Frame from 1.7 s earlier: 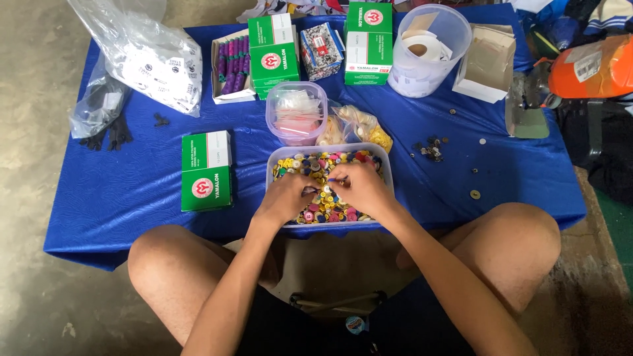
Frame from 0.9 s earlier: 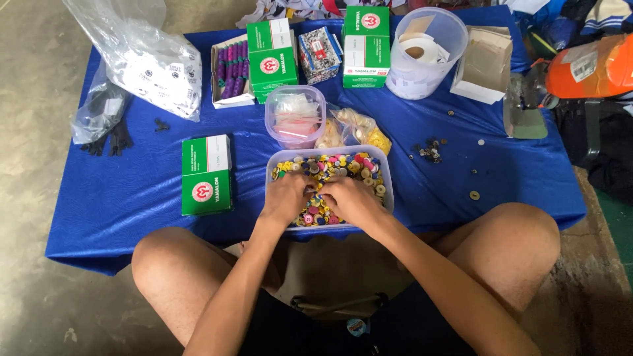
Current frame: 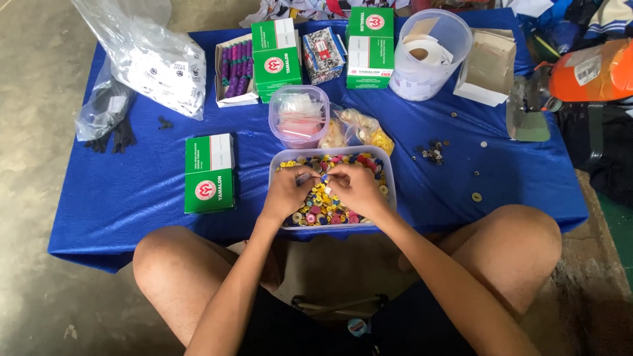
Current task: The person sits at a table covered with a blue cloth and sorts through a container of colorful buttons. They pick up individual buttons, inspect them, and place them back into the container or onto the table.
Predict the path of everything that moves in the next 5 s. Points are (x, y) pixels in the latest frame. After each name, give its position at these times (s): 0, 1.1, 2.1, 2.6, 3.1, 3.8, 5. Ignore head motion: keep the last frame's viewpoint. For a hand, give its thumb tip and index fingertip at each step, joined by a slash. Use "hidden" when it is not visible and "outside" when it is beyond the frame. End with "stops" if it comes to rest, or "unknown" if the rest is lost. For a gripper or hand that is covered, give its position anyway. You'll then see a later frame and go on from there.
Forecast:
small clear zip bag: (302, 178) (303, 174) (302, 175) (298, 173) (302, 176) (316, 177) (335, 165)
left hand: (319, 177)/(322, 172) (322, 173)/(324, 166) (324, 169)/(328, 163) (321, 166)/(317, 164) (330, 166)/(329, 171) (336, 183)/(330, 160) (309, 191)/(311, 185)
right hand: (329, 178)/(327, 174) (334, 174)/(328, 166) (333, 174)/(328, 164) (330, 174)/(325, 161) (325, 179)/(327, 166) (323, 184)/(319, 176) (348, 162)/(345, 160)

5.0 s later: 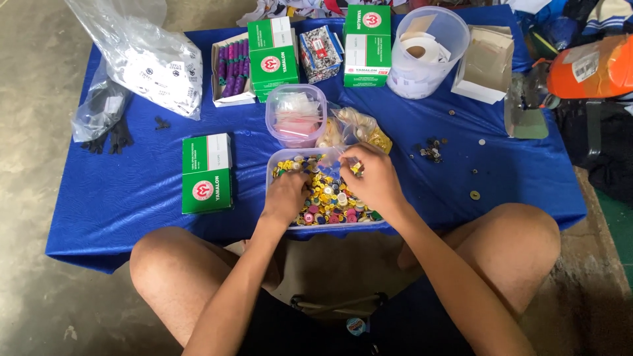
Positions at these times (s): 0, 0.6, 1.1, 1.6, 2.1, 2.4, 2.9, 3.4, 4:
small clear zip bag: (331, 164) (327, 166) (326, 168) (324, 170) (321, 170) (321, 170) (321, 174) stops
blue button with white back: hidden hidden hidden hidden (311, 165) (307, 156) (322, 165) stops
left hand: (307, 191)/(308, 184) (298, 177)/(304, 176) (299, 191)/(304, 183) (309, 182)/(312, 179) (310, 170)/(314, 163) (307, 161)/(309, 152) (320, 169)/(320, 161) (321, 170)/(319, 162) (328, 190)/(324, 163)
right hand: (344, 161)/(341, 160) (338, 163)/(335, 165) (336, 168)/(334, 170) (333, 170)/(333, 173) (328, 170)/(325, 171) (325, 172)/(321, 172) (322, 173)/(321, 174) (329, 170)/(323, 170) (329, 173)/(328, 171)

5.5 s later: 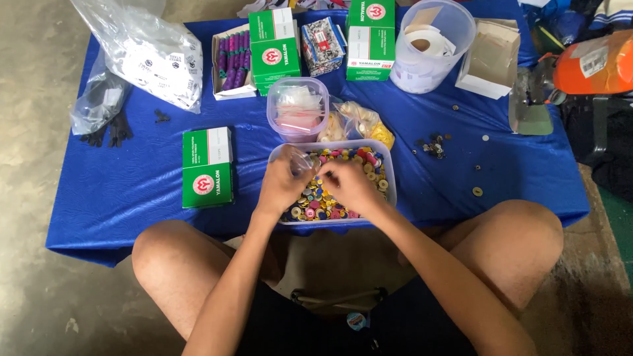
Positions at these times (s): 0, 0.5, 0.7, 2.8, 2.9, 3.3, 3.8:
small clear zip bag: (300, 162) (315, 172) (316, 170) (300, 111) (303, 106) (312, 144) (314, 161)
left hand: (317, 165)/(305, 160) (322, 185)/(318, 166) (324, 183)/(320, 163) (319, 117)/(313, 99) (323, 108)/(313, 98) (323, 150)/(321, 138) (309, 169)/(307, 164)
right hand: (321, 179)/(318, 175) (328, 169)/(323, 162) (332, 164)/(326, 157) (328, 159)/(329, 153) (340, 181)/(341, 181) (350, 182)/(347, 172) (351, 178)/(349, 171)

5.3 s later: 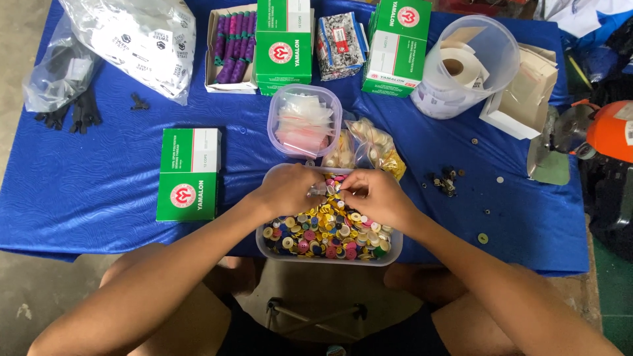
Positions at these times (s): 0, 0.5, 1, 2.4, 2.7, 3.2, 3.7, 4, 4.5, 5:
left hand: (320, 198)/(320, 188) (320, 197)/(324, 187) (313, 194)/(320, 187) (314, 198)/(319, 189) (321, 204)/(320, 194) (322, 200)/(323, 191) (319, 201)/(321, 191) (316, 197)/(318, 190) (323, 191)/(325, 182) (335, 188)/(334, 184)
right hand: (344, 195)/(342, 188) (345, 194)/(344, 193) (336, 194)/(328, 191) (340, 202)/(339, 193) (340, 200)/(336, 198) (339, 203)/(336, 200) (338, 203)/(335, 200) (336, 202)/(332, 201) (337, 195)/(333, 193) (341, 190)/(334, 182)

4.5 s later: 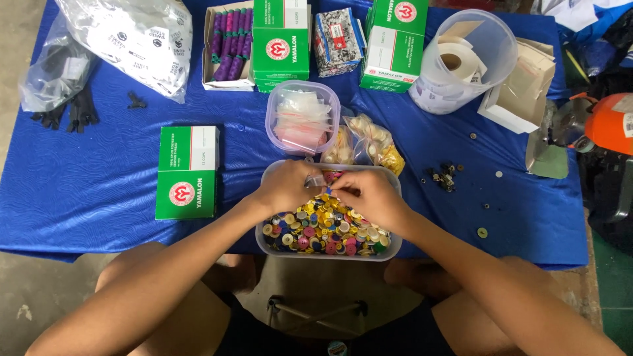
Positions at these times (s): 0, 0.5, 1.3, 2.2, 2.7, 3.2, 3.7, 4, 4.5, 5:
small clear zip bag: (315, 181) (314, 176) (326, 183) (329, 181) (314, 176) (322, 181) stops
left hand: (323, 188)/(324, 179) (334, 184)/(333, 180) (348, 204)/(342, 180) (341, 197)/(353, 182) (316, 187)/(321, 174) (307, 182)/(315, 181) (311, 182)/(319, 183) (321, 186)/(325, 180) (328, 182)/(328, 177) (327, 185)/(333, 182)
right hand: (336, 191)/(332, 189) (340, 185)/(333, 178) (340, 184)/(330, 182) (342, 182)/(335, 174) (352, 185)/(348, 180) (355, 191)/(356, 179) (364, 195)/(361, 183) (363, 192)/(362, 190) (337, 183)/(333, 179) (343, 179)/(333, 180)

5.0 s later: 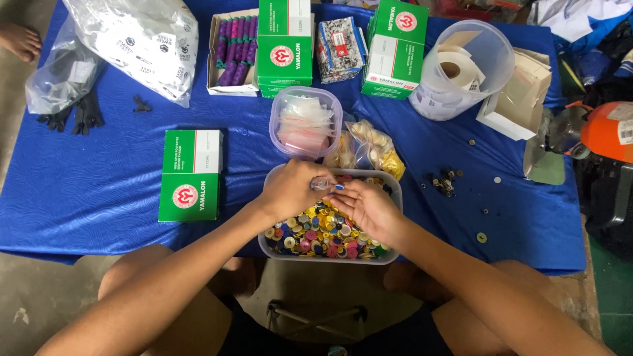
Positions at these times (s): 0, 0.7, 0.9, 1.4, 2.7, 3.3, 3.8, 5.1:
small clear zip bag: (320, 183) (319, 182) (317, 184) (318, 181) (327, 191) (317, 179) (330, 195) (307, 191)
left hand: (329, 189)/(335, 185) (326, 191)/(329, 181) (327, 195)/(328, 183) (331, 200)/(329, 187) (349, 201)/(338, 194) (334, 188)/(324, 187) (356, 205)/(359, 196) (292, 194)/(294, 192)
right hand: (344, 183)/(334, 184) (335, 194)/(328, 183) (330, 199)/(324, 186) (338, 201)/(327, 188) (342, 185)/(333, 174) (351, 190)/(346, 187) (338, 188)/(330, 175) (313, 206)/(311, 202)

